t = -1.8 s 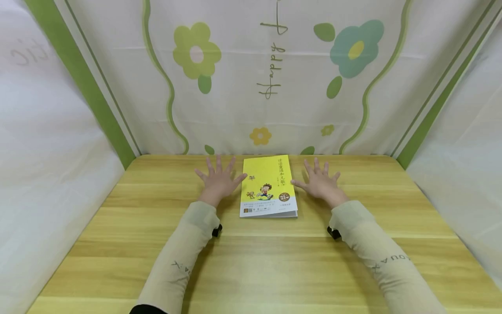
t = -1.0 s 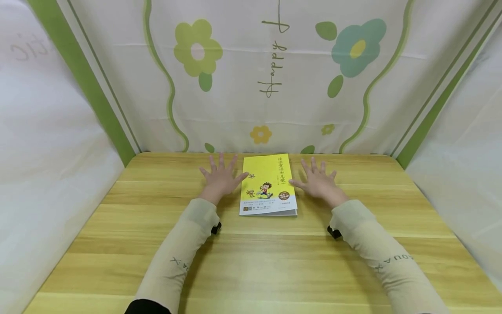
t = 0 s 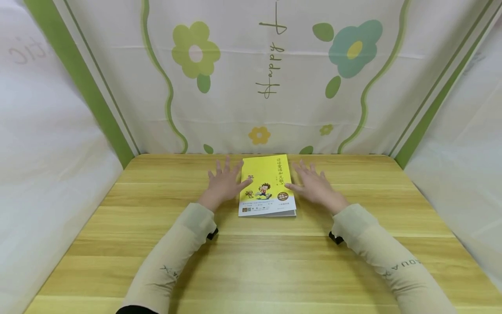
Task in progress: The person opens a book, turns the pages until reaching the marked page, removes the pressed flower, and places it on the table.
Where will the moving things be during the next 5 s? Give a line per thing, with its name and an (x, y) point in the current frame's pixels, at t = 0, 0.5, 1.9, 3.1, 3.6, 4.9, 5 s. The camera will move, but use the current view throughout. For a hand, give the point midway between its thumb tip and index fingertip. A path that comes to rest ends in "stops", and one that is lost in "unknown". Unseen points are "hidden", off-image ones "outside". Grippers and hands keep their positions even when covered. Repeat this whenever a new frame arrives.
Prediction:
left hand: (247, 170) (253, 177) (268, 208) (271, 206) (272, 206) (269, 186) (268, 185)
right hand: (289, 174) (282, 182) (283, 209) (281, 201) (282, 197) (278, 209) (278, 211)

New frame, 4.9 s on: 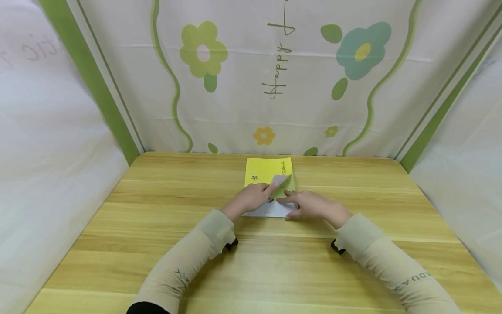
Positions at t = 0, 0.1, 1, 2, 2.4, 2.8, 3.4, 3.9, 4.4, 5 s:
yellow-covered children's book: (270, 187) (270, 187) (267, 186) (252, 185) stops
left hand: (273, 187) (273, 186) (259, 164) (242, 178) (244, 184) unknown

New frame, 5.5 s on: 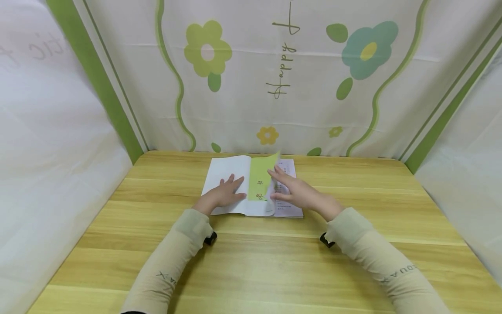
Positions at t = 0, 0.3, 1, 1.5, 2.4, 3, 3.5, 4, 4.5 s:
left hand: (244, 186) (241, 181) (232, 169) (237, 171) (243, 179) (245, 179) (242, 182) (239, 184) (238, 187)
right hand: (269, 184) (262, 186) (250, 197) (246, 205) (246, 207) (272, 213) (287, 214) (292, 211) (295, 203)

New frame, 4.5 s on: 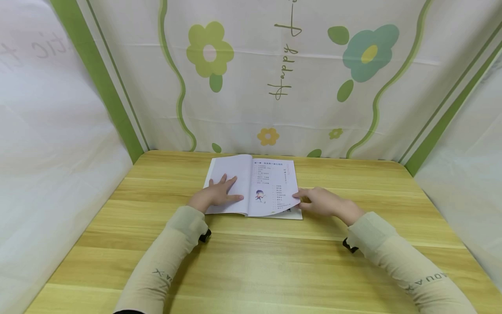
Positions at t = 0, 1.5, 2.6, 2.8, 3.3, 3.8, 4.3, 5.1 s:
left hand: (239, 187) (238, 187) (233, 177) (232, 175) (235, 179) (239, 187) stops
right hand: (295, 203) (271, 191) (251, 207) (250, 208) (247, 215) unknown

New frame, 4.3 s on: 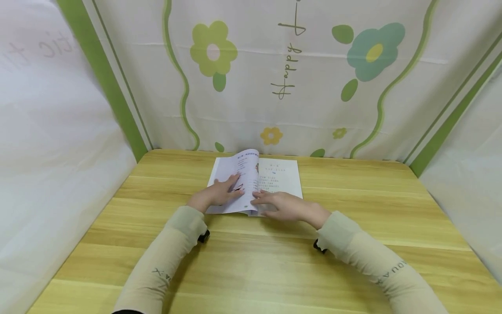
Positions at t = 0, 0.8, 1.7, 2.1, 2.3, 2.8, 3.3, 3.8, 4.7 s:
right hand: (256, 210) (286, 213) (298, 210) (299, 202) (298, 197) (294, 187) (285, 175) (265, 182) (248, 203)

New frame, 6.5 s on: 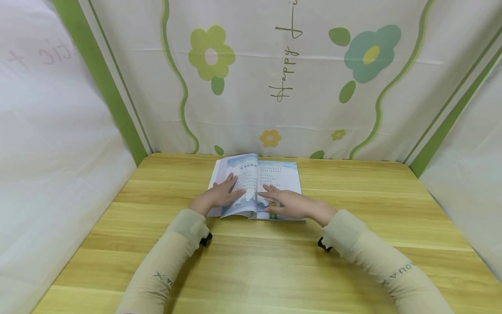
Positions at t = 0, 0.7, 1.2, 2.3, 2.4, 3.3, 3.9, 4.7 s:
right hand: (261, 204) (290, 213) (296, 213) (294, 193) (293, 192) (268, 196) (254, 202) (249, 208)

